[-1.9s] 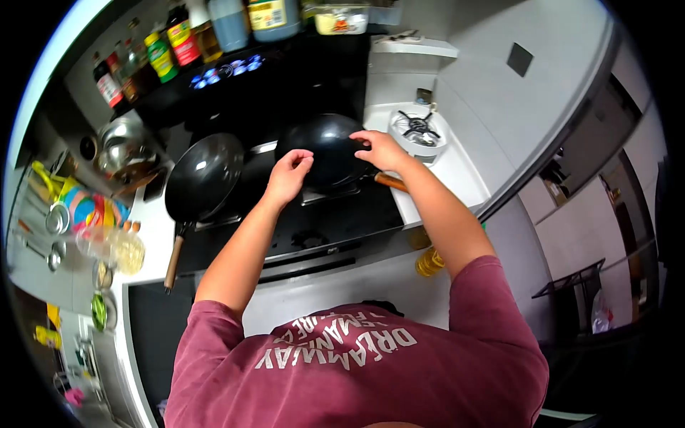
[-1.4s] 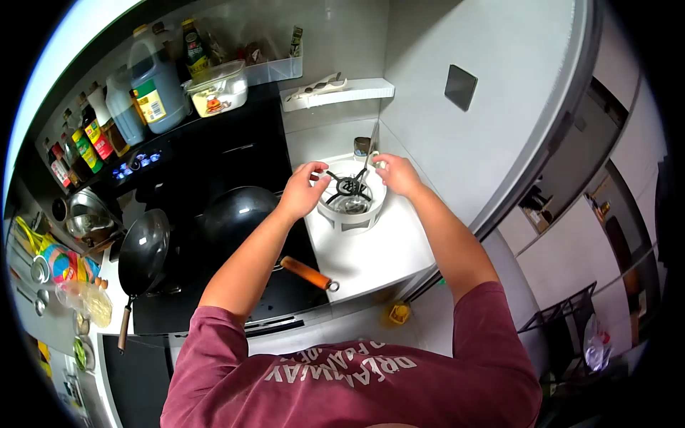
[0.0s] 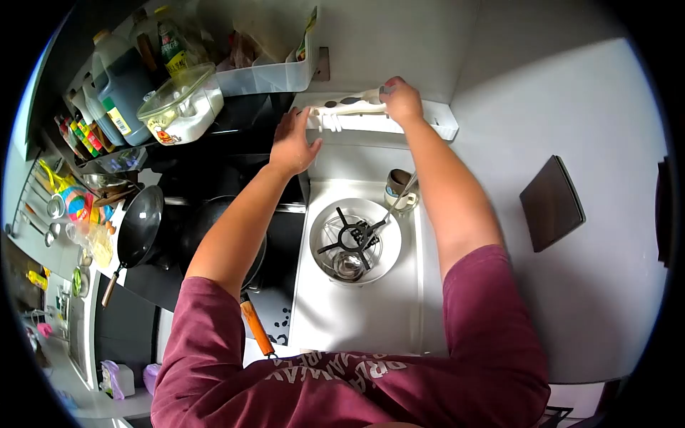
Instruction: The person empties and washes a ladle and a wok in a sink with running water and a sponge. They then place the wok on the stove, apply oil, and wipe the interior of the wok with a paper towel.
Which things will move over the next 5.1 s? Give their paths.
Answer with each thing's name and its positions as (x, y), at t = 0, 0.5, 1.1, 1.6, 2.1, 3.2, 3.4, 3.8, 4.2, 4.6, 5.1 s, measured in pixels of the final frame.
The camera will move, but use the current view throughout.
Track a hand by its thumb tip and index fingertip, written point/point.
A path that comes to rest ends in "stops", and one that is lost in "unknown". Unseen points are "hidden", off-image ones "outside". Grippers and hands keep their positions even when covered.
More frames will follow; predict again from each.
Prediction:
white paper towel sheet: hidden hidden hidden (269, 179) (190, 285) (168, 295) (178, 293) (183, 316) (177, 306) (189, 307) (197, 298)
folded stack of white paper towels: hidden hidden (324, 100) (275, 174) (200, 278) (170, 301) (172, 313) (173, 309) (174, 312) (164, 301) (134, 278)
left hand: (319, 140)/(306, 108) (323, 120)/(312, 103) (312, 139)/(308, 120) (268, 195)/(273, 184) (184, 287)/(184, 275) (159, 304)/(173, 291) (166, 306)/(178, 294) (168, 308)/(175, 295) (171, 308)/(179, 298) (161, 291)/(167, 284) (136, 266)/(140, 270)
right hand: (380, 98)/(387, 86) (385, 91)/(380, 82) (342, 96)/(342, 85) (277, 199)/(284, 189) (191, 276)/(194, 263) (164, 296)/(171, 289) (178, 279)/(185, 269) (174, 311)/(187, 307) (169, 292)/(169, 282) (177, 284)/(197, 267) (205, 306)/(218, 300)

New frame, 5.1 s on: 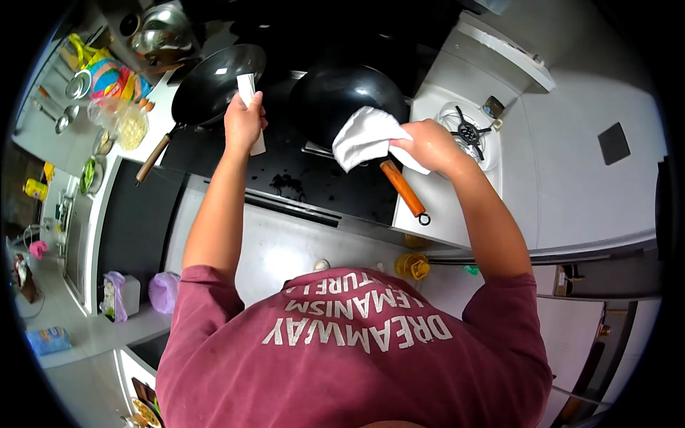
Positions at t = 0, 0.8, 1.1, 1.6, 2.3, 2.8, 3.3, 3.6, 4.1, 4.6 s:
white paper towel sheet: (371, 136) (511, 94) (500, 91) (356, 108) (378, 61) (337, 119) (343, 95) (332, 125) (344, 107) (384, 109)
folded stack of white paper towels: (250, 110) (513, 37) (516, 37) hidden hidden hidden hidden hidden hidden hidden
left hand: (266, 92)/(264, 101) (504, 38)/(506, 27) (511, 85)/(501, 75) (314, 103)/(317, 107) (264, 101)/(288, 106) (261, 107)/(272, 111) (258, 87)/(267, 91) (265, 86)/(273, 90) (260, 100)/(264, 108) (402, 158)/(397, 174)
right hand: (392, 142)/(400, 140) (516, 101)/(521, 100) (505, 95)/(504, 87) (410, 84)/(410, 81) (371, 75)/(369, 67) (334, 119)/(329, 112) (337, 100)/(338, 94) (336, 127)/(327, 122) (345, 109)/(342, 110) (386, 105)/(381, 100)

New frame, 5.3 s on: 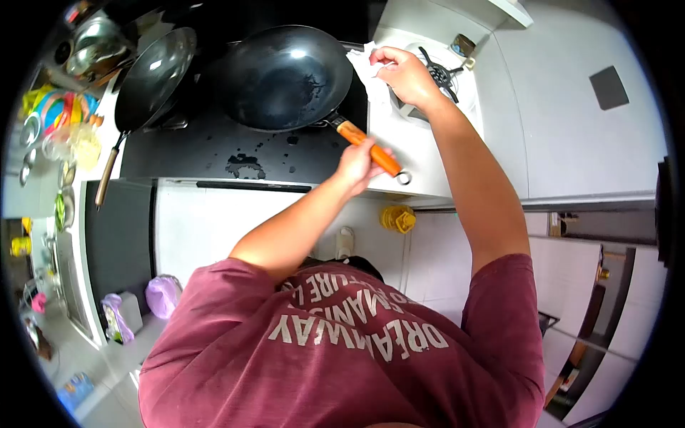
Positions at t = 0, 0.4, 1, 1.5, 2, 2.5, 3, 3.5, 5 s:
black wok with orange wooden handle: (285, 79) (269, 67) (283, 68) (282, 68) (284, 68) (284, 71) (285, 71) (286, 72) (290, 67)
white paper towel sheet: (366, 66) (336, 72) (282, 93) (249, 56) (245, 102) (258, 33) (272, 92) (319, 32) (231, 76)
left hand: (371, 136)/(377, 142) (271, 154)/(268, 162) (199, 147)/(201, 135) (198, 148)/(198, 134) (195, 145)/(197, 132) (195, 145)/(195, 132) (196, 144)/(193, 134) (195, 144)/(195, 133) (196, 133)/(196, 125)
right hand: (377, 73)/(370, 67) (336, 67)/(331, 49) (292, 93)/(286, 94) (258, 55)/(255, 52) (244, 106)/(238, 104) (255, 35)/(255, 32) (274, 83)/(269, 86) (316, 46)/(319, 44) (231, 79)/(229, 78)

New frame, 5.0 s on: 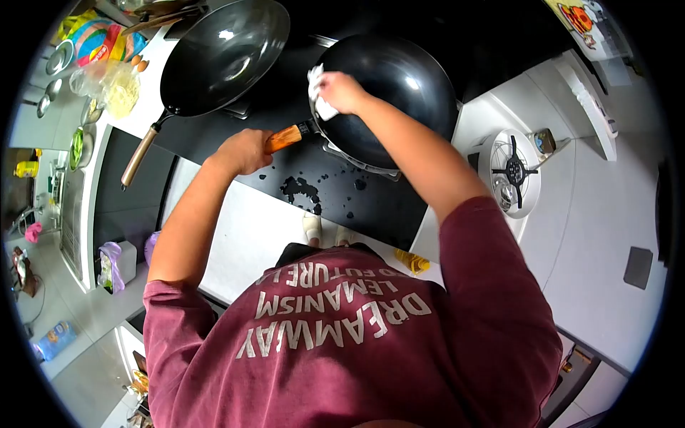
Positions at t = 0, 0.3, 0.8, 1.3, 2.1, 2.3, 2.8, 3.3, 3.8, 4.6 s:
white paper towel sheet: (320, 92) (382, 115) (365, 143) (406, 97) (390, 157) (403, 171) (419, 170) (316, 201) (288, 237) (276, 233)
left hand: (267, 159)/(268, 145) (266, 159)/(267, 144) (265, 158)/(267, 141) (263, 161)/(267, 138) (376, 153)/(381, 146) (385, 167)/(394, 162) (400, 164)/(402, 149) (318, 200)/(316, 195) (289, 237)/(292, 232) (276, 233)/(279, 222)
right hand: (319, 97)/(317, 93) (393, 121)/(390, 116) (375, 143)/(365, 136) (416, 103)/(410, 78) (398, 165)/(398, 143) (419, 172)/(417, 163) (420, 169)/(423, 157) (359, 197)/(364, 192) (309, 243)/(314, 236) (322, 227)/(312, 236)

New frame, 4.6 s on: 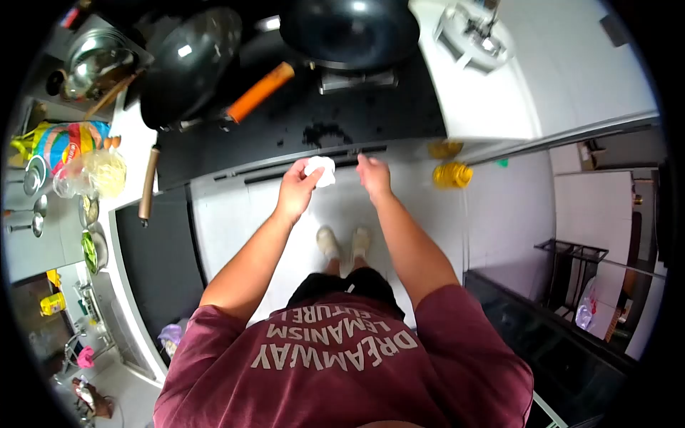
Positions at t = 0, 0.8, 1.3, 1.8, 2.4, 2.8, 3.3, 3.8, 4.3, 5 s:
white paper towel sheet: (321, 171) outside outside hidden hidden hidden (262, 2) (266, 13) outside hidden
oil spray bottle with white top: hidden hidden hidden hidden hidden hidden (404, 47) (421, 65) outside hidden
left hand: (321, 168)/(319, 161) outside outside unknown
right hand: (360, 154)/(356, 169) outside outside unknown

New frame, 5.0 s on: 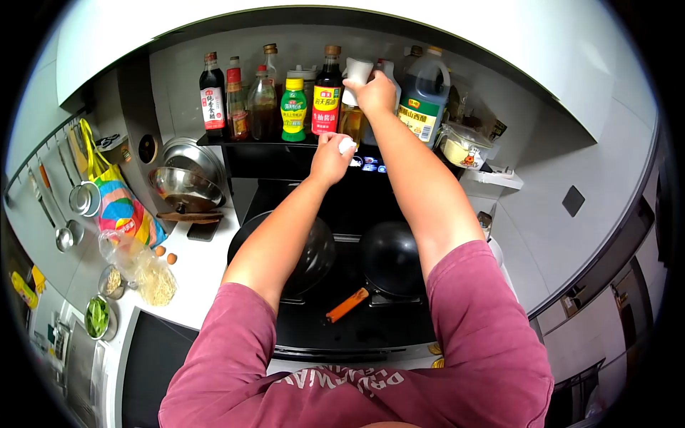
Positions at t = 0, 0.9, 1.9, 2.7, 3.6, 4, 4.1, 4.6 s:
white paper towel sheet: (347, 146) (411, 252) (393, 250) (399, 260) (387, 281) (410, 289) (383, 289) (410, 258)
left hand: (353, 149)/(347, 139) (386, 256)/(382, 255) (358, 308)/(346, 304) stops
right hand: (346, 84)/(370, 80) (410, 258)/(411, 249) (393, 252)/(390, 252) (400, 261)/(398, 260) (390, 280)/(389, 280) (406, 286)/(401, 286) (385, 288)/(380, 286) (411, 258)/(408, 259)

